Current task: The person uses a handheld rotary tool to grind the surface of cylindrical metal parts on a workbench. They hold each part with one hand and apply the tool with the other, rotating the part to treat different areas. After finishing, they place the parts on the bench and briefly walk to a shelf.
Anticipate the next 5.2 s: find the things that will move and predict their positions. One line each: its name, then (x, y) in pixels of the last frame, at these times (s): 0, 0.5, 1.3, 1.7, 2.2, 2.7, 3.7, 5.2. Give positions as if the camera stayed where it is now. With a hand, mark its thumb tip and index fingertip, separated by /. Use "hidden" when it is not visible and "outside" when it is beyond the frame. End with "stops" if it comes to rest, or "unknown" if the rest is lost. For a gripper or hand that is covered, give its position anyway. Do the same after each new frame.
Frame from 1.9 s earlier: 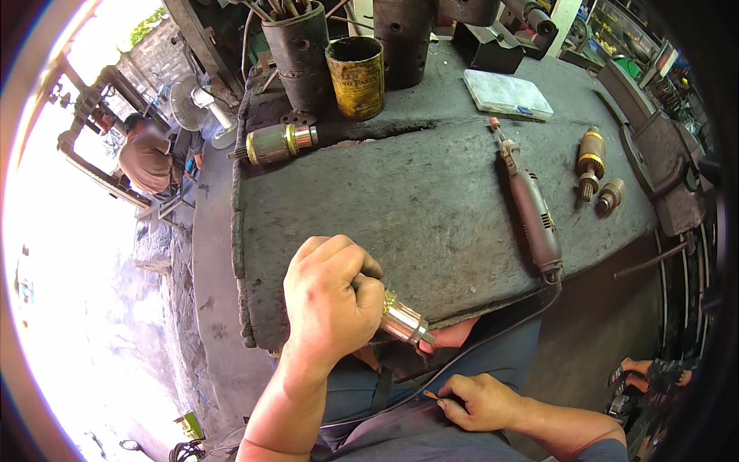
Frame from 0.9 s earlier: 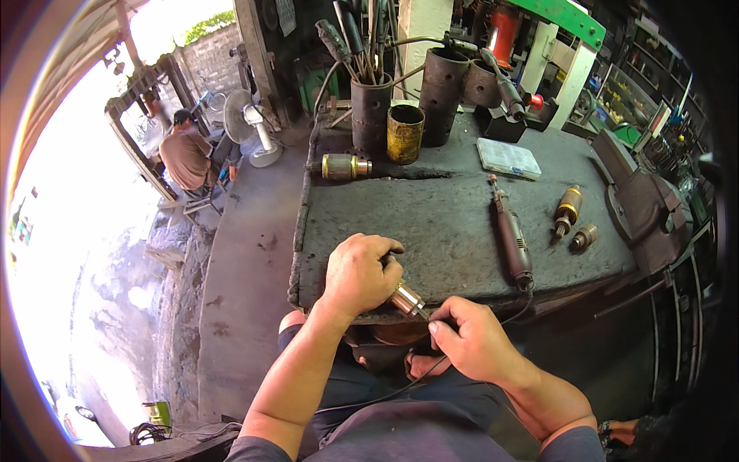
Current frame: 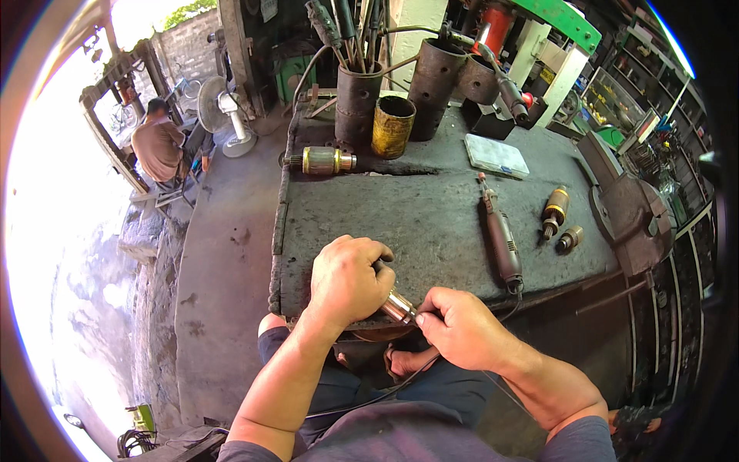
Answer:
metal armature with long copper commutator: (376, 292) (375, 292) (380, 291) (383, 290) (381, 290) (380, 289) (379, 288) (463, 366)
thin orange saw blade: (416, 313) (407, 306) (425, 314) (419, 315) (486, 380) (487, 381) (487, 384) (457, 377)
left hand: (377, 266)/(384, 258) (381, 266)/(385, 260) (385, 263)/(386, 259) (387, 263)/(386, 260) (387, 263)/(386, 259) (387, 261)/(383, 261) (387, 260)/(385, 258) (464, 388)/(470, 337)
right hand: (413, 317)/(416, 321) (411, 308)/(415, 314) (423, 320)/(427, 322) (421, 320)/(423, 323) (414, 312)/(419, 315) (416, 312)/(420, 314) (416, 314)/(422, 315) (457, 380)/(459, 374)

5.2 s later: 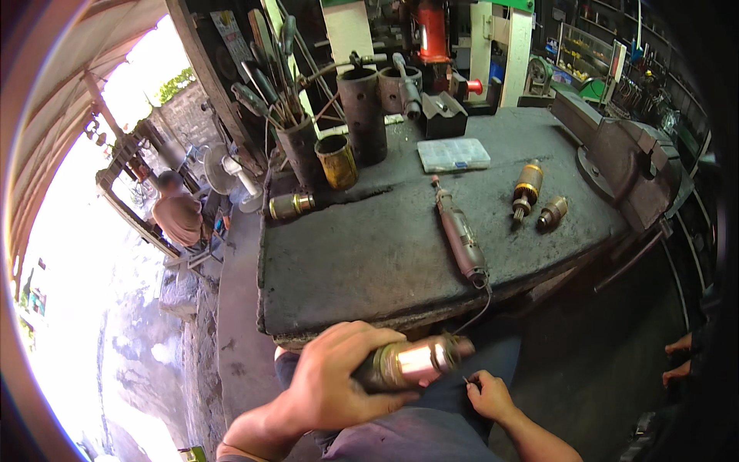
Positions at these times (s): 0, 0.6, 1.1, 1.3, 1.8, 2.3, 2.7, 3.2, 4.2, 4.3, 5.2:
metal armature with long copper commutator: (398, 365) (403, 349) (387, 346) (348, 309) (291, 212) (288, 186) (289, 188) (294, 194) (301, 205) (301, 206) (293, 207)
metal armature with short bearing end: (290, 207) (290, 207) (290, 207) (290, 207) (290, 207) (290, 207) (290, 207) (293, 211) (296, 225) (295, 225) (284, 192)
left hand: (408, 387)/(399, 336) (397, 345)/(416, 342) (371, 342)/(401, 337) (359, 332)/(356, 307) (278, 234)/(288, 201) (280, 204)/(284, 179) (286, 201)/(285, 185) (301, 237)/(292, 183) (299, 248)/(298, 188) (299, 248)/(298, 188) (286, 213)/(287, 181)
right hand: (467, 384)/(471, 378) (436, 368)/(427, 320) (463, 367)/(457, 342) (456, 397)/(452, 391) (462, 386)/(458, 377) (463, 385)/(457, 377) stops

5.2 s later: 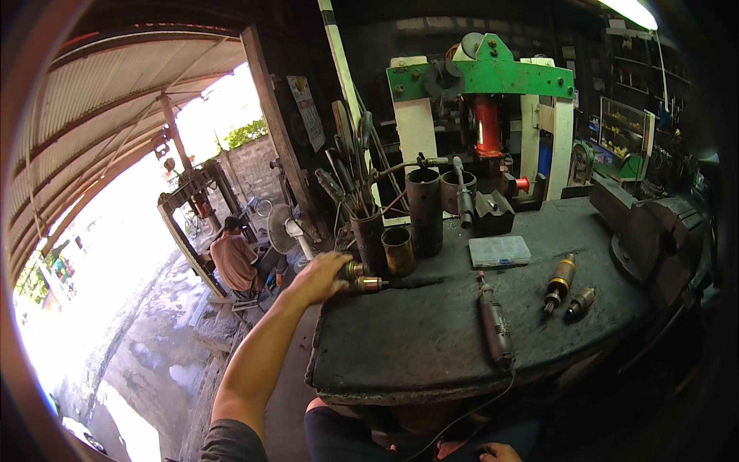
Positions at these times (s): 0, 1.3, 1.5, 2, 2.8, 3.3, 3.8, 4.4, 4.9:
yellow-banded armature with splined shaft: (560, 282) (560, 282) (560, 282) (560, 282) (469, 318) (405, 359) stops
corded handheld rotary tool: (494, 326) (494, 326) (494, 326) (494, 326) (493, 325) (492, 324) (511, 337) (497, 419) (511, 402)
thin orange saw blade: hidden (605, 316) (625, 248) (614, 264) (596, 286) stops
left hand: (347, 288)/(352, 260) (364, 374)/(364, 349) (359, 368)/(358, 347) (364, 371)/(363, 356) (360, 364)/(355, 346) (378, 356)/(373, 334) (417, 347)/(415, 345) (415, 353)/(415, 350) (419, 350)/(422, 346)
right hand: (482, 454)/(478, 447) (604, 315)/(602, 303) (595, 294)/(590, 286) (576, 277)/(563, 260) (475, 333)/(474, 304) (463, 308)/(488, 288) (520, 340)/(501, 329) (493, 400)/(479, 407) (467, 406)/(489, 401)

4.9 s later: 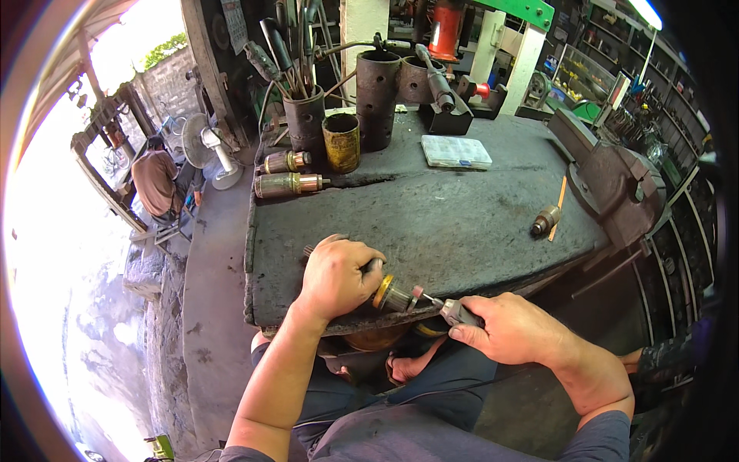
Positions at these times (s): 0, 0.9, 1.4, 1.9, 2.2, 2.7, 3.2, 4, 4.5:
corded handheld rotary tool: (491, 323) (480, 335) (480, 335) (480, 333) (479, 338) (475, 326) (471, 321) (465, 327) (468, 329)
right hand: (451, 331)/(468, 323) (445, 338)/(471, 324) (442, 339)/(467, 326) (442, 337)/(467, 325) (442, 342)/(465, 329) (436, 332)/(461, 320) (430, 330)/(457, 320) (428, 334)/(453, 322) (432, 338)/(455, 326)

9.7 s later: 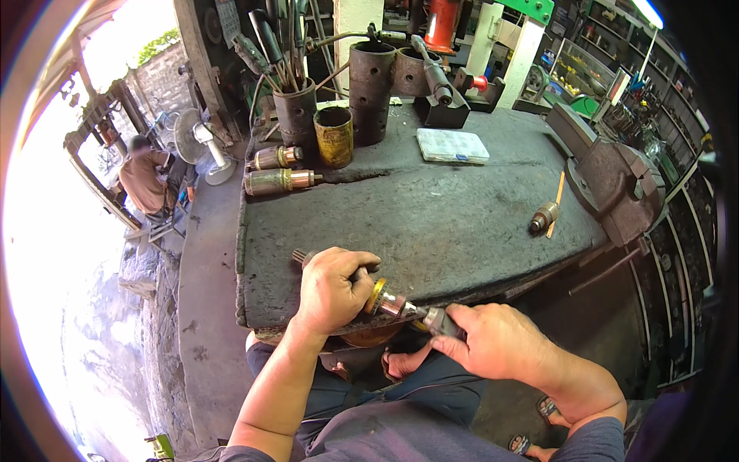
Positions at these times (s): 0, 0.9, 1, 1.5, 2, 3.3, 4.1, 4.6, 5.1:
right hand: (435, 347)/(458, 331) (427, 334)/(454, 320) (426, 339)/(452, 324) (423, 344)/(450, 327) (424, 340)/(450, 324) (429, 336)/(454, 323) (435, 343)/(459, 330) stops

